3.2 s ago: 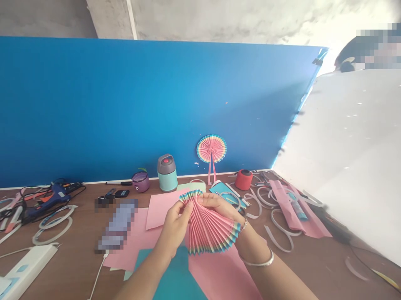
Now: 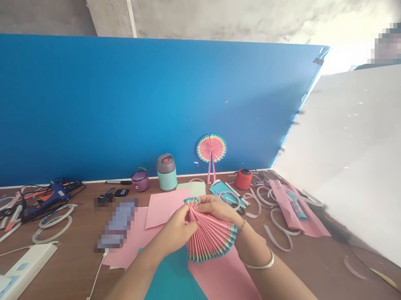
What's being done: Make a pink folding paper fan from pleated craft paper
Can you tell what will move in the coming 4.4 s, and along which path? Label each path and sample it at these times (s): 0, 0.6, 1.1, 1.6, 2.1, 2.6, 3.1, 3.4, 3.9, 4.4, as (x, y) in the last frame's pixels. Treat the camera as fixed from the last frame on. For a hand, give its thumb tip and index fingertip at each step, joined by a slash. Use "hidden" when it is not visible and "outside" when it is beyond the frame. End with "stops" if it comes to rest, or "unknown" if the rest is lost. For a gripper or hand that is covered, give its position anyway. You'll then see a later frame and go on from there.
pink pleated paper with teal edges: (206, 232) (201, 228) (197, 222) (189, 216) (189, 215) (189, 215) (187, 213) (186, 213) (185, 213) (187, 208)
left hand: (198, 222)/(202, 215) (189, 201)/(191, 212) (186, 195)/(191, 194) (178, 190)/(185, 190) (176, 190)/(184, 189) (174, 190)/(183, 190) (174, 190)/(182, 188) (174, 190)/(181, 188) (178, 192)/(184, 188) (192, 215)/(191, 192)

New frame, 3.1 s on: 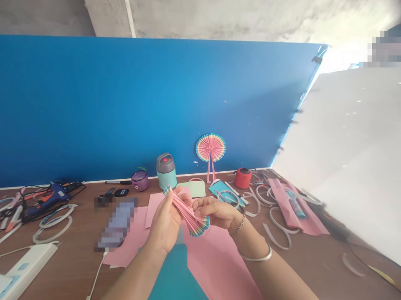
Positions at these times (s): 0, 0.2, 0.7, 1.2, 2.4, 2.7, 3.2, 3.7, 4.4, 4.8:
pink pleated paper with teal edges: (186, 212) (185, 212) (184, 212) (186, 207) (184, 209) (184, 209) (183, 208) (180, 207) (178, 208) (184, 192)
left hand: (173, 189)/(181, 188) (173, 189)/(181, 187) (177, 191)/(183, 188) (191, 214)/(191, 191) (189, 199)/(186, 191) (187, 200)/(184, 191) (185, 199)/(181, 188) (182, 199)/(178, 186) (180, 200)/(178, 188) (195, 209)/(194, 193)

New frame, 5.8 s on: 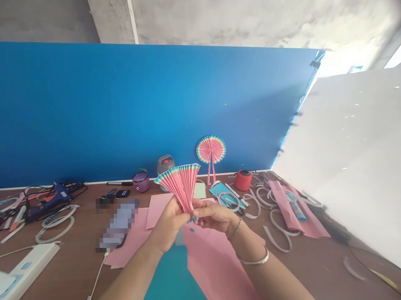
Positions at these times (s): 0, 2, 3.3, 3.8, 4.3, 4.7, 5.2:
pink pleated paper with teal edges: (184, 191) (201, 220) stops
left hand: (198, 213)/(200, 198) (196, 223)/(200, 245) (201, 228)/(204, 236) (201, 232)/(202, 241) (196, 232)/(195, 243) (199, 228)/(198, 242) (204, 231)/(208, 233)
right hand: (192, 215)/(186, 209) (202, 230)/(195, 229) (211, 215)/(208, 216) (212, 221)/(210, 218) (209, 225)/(206, 220) (209, 217)/(210, 203) (207, 220)/(212, 200)

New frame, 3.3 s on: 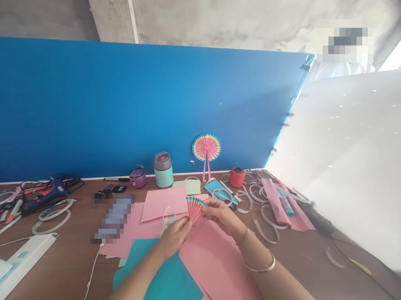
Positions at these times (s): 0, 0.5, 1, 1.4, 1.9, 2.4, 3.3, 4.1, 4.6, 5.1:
pink pleated paper with teal edges: (194, 212) (196, 215) (196, 215) (195, 213) (195, 213) (193, 213) (177, 207) stops
left hand: (194, 220)/(197, 229) (194, 224)/(195, 233) (189, 225)/(188, 235) (192, 221)/(191, 234) (197, 223)/(200, 226) (194, 222)/(192, 214) (186, 212)/(189, 207) (187, 218)/(188, 211) stops
right hand: (203, 208)/(201, 209) (204, 214)/(203, 211) (201, 218)/(199, 213) (202, 211)/(204, 197) (200, 214)/(206, 195) (198, 220)/(200, 199) (190, 232)/(184, 208) (193, 227)/(187, 207) stops

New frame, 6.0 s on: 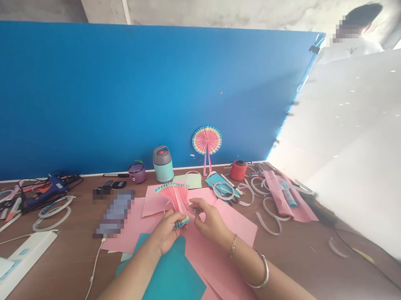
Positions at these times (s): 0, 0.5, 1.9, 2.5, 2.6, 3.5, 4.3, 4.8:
pink pleated paper with teal edges: (178, 202) (177, 202) (177, 201) (168, 210) (169, 210) (180, 206) (183, 209) (183, 208)
left hand: (187, 216)/(183, 214) (187, 217)/(183, 213) (189, 215)/(188, 208) (173, 198)/(179, 202) (174, 199)/(182, 203) (182, 207)/(184, 201) (180, 203)/(181, 202) (175, 200)/(176, 201)
right hand: (200, 218)/(190, 201) (200, 219)/(188, 206) (193, 220)/(186, 208) (188, 226)/(180, 213) (185, 230)/(181, 214) (194, 215)/(189, 218) (192, 214)/(192, 218) (193, 214)/(192, 218)

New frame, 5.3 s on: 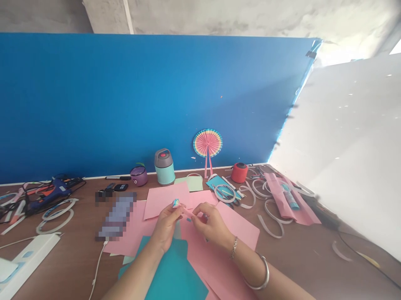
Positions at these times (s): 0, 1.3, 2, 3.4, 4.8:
left hand: (185, 206)/(186, 209) (181, 204)/(181, 206) (186, 209)/(189, 207) (189, 210)/(191, 214) (189, 216)/(193, 205)
right hand: (194, 217)/(192, 219) (195, 214)/(194, 220) (195, 218)/(192, 218) (192, 215)/(191, 215) (203, 211)/(200, 214)

